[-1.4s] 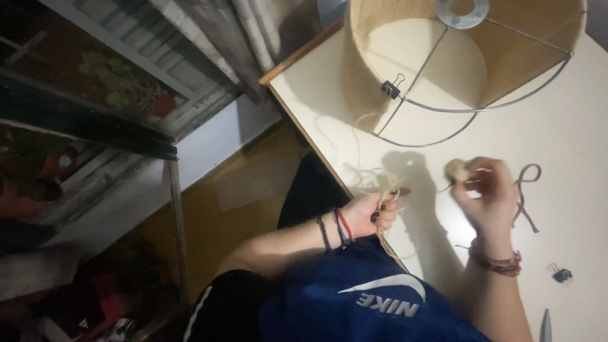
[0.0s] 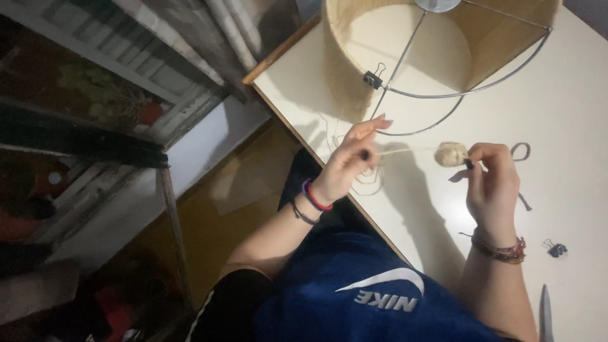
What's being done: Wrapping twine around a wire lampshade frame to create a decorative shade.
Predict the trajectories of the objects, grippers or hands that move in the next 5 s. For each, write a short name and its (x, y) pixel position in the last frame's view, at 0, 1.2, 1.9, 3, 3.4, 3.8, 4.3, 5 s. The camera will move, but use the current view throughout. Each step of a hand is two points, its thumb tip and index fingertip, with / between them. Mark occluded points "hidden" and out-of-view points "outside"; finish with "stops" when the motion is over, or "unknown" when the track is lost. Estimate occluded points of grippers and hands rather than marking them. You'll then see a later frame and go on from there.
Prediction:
twine-wrapped wire lampshade: (432, 49) (432, 49) (432, 49) (443, 33) (445, 32) (449, 25) (448, 29) (437, 11)
black binder clip: (372, 80) (366, 77) hidden hidden hidden hidden (436, 150) (436, 150)
loose length of jute twine: (366, 161) (368, 164) (369, 163) (382, 168) (383, 167) (368, 166) (392, 112) (442, 4)
left hand: (369, 153)/(382, 143) (359, 111)/(357, 110) (354, 134)/(358, 135) (381, 125)/(383, 128) (384, 127)/(380, 124) (455, 30)/(455, 18) (420, 37)/(404, 72) (442, 0)/(440, 23)
right hand: (475, 158)/(472, 159) (374, 69)/(382, 71) (413, 139)/(420, 125) (417, 129)/(405, 117) (411, 139)/(403, 132) (414, 137)/(405, 111) (441, 71)/(427, 40) (463, 21)/(454, 20)

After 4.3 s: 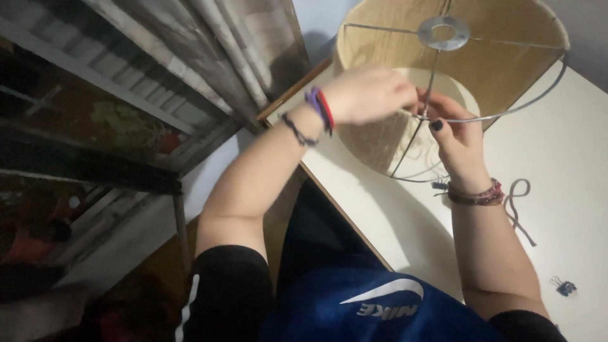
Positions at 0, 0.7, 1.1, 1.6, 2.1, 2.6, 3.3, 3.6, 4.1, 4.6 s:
twine-wrapped wire lampshade: (442, 81) (431, 66) (428, 69) (424, 70) (424, 73) (422, 68) (434, 73) (427, 77) (413, 63) (418, 68)
loose length of jute twine: (394, 152) (434, 63) (438, 66) (408, 139) (410, 143) (403, 145) (428, 125) (430, 115) (545, 140) (501, 95)
left hand: (415, 92)/(403, 118) (433, 63)/(433, 81) (431, 65)/(428, 82) (377, 172)/(388, 181) (391, 177)/(396, 160) (385, 162)/(396, 162) (391, 171)/(404, 167) (389, 173)/(402, 169) (388, 159)/(393, 172) (389, 164)/(395, 173)
right hand: (435, 122)/(422, 93) (452, 80)/(445, 78) (452, 86)/(461, 80) (468, 66)/(476, 73) (469, 62)/(476, 68) (452, 84)/(465, 101) (472, 80)/(475, 97) (451, 89)/(453, 102) (571, 176)/(561, 176) (493, 99)/(521, 74)

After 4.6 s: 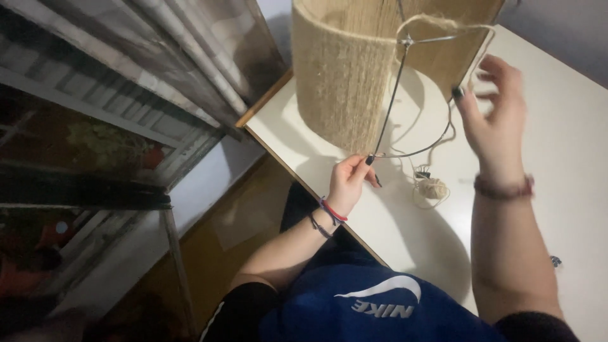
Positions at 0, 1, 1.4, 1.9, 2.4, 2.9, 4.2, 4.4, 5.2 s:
twine-wrapped wire lampshade: (388, 62) (378, 70) (380, 71) (395, 64) (381, 59) (385, 66) (404, 69) (403, 73) (379, 76)
small ball of jute twine: (431, 189) (431, 189) (383, 174) (362, 165) (340, 155) (317, 145) stops
loose length of jute twine: (470, 81) (443, 185) (441, 180) (425, 118) (496, 170) (457, 175) (425, 48) (425, 62) (395, 59)
left hand: (369, 159)/(377, 167) (363, 156)/(371, 166) (366, 157)/(370, 173) (369, 165)/(369, 182) (363, 155)/(374, 153) (371, 158)/(375, 169) (410, 88)/(402, 85) (405, 110)/(401, 109) (377, 87)/(379, 92)
right hand: (459, 87)/(483, 60) (476, 178)/(491, 178) (399, 178)/(390, 170) (416, 124)/(407, 130) (527, 192)/(525, 191) (389, 172)/(390, 142) (395, 159)/(391, 140) (429, 117)/(404, 106) (415, 79)/(402, 117)

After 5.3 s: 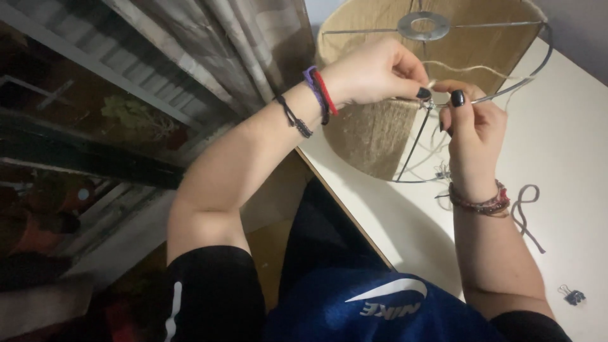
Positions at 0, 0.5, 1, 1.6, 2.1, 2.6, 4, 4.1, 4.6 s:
twine-wrapped wire lampshade: (426, 84) (424, 81) (423, 79) (429, 78) (430, 79) (416, 77) (449, 82) (448, 83) (439, 85)
loose length of jute twine: (437, 71) (438, 80) (427, 125) (425, 132) (432, 114) (502, 196) (448, 212) (426, 211) (465, 137)
left hand: (425, 94)/(423, 99) (427, 80)/(426, 86) (397, 197)/(400, 202) (381, 177)/(388, 178) (381, 176)/(392, 171) (370, 169)/(380, 169) (389, 172)/(399, 175) (390, 172)/(397, 180) (396, 178)/(394, 185)
right hand: (458, 91)/(444, 133) (453, 94)/(458, 110) (475, 71)/(470, 98) (500, 57)/(491, 81) (428, 108)/(445, 125) outside (485, 192)/(494, 199) (445, 193)/(449, 188) (421, 185)/(418, 165)

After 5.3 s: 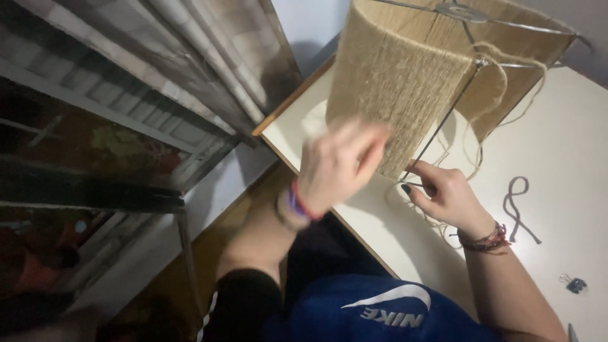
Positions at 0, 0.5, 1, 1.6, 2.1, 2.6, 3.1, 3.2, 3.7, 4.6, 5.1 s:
twine-wrapped wire lampshade: (442, 84) (441, 93) (428, 93) (414, 93) (411, 92) (407, 88) (403, 93) (401, 93) (404, 93) stops
loose length of jute twine: (494, 95) (446, 133) (432, 114) (416, 97) (423, 98) (419, 142) (410, 137) (408, 137) (408, 139) (416, 139) (428, 142)
left hand: (386, 147)/(386, 138) (413, 137)/(406, 126) (400, 120)/(396, 132) (400, 106)/(397, 115) (412, 99)/(415, 98) (400, 222)/(404, 225) (376, 197)/(389, 201) (369, 193)/(383, 196) (383, 187)/(385, 182) (369, 180)/(364, 182) (372, 182)/(369, 181)
right hand: (408, 189)/(404, 173) (425, 150)/(415, 138) (409, 148)/(408, 114) (434, 123)/(442, 110) (433, 109)/(442, 109) (458, 84)/(463, 81) (445, 92)/(450, 89) (446, 92)/(452, 90) (443, 89)/(451, 85) (450, 92)/(452, 91) (500, 113)/(507, 92)

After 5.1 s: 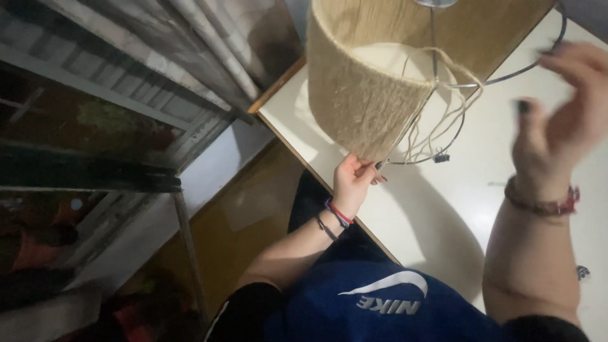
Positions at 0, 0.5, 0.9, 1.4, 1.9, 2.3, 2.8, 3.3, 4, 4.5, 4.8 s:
twine-wrapped wire lampshade: (418, 65) (419, 61) (418, 62) (424, 66) (419, 75) (419, 72) (425, 72) (427, 72) (427, 70) (410, 74) (418, 77)
black binder clip: (442, 158) (441, 159) (443, 166) (393, 174) (483, 152) (494, 135) (448, 100) (434, 100) (427, 99) (378, 108) (378, 108)
loose length of jute twine: (437, 123) (438, 118) (432, 118) (448, 113) (429, 135) (426, 135) (433, 136) (429, 136) (431, 138) (397, 142) (384, 162)
left hand: (375, 165)/(372, 163) (374, 163)/(368, 165) (380, 163)/(374, 162) (389, 166)/(382, 157) (388, 171)/(379, 160) (386, 171)/(380, 169) (387, 172)/(381, 170) (390, 172)/(384, 168) (389, 171)/(383, 167) (366, 169)/(355, 165) (356, 172)/(354, 165)
right hand: (530, 96)/(539, 70) (453, 160)/(448, 151) (450, 167)/(449, 162) (400, 170)/(401, 168) (500, 146)/(492, 147) (522, 132)/(521, 128) (470, 93)/(474, 91) (444, 95)/(453, 95) (436, 91)/(465, 77) (447, 144)/(436, 137) (363, 126)/(351, 112)

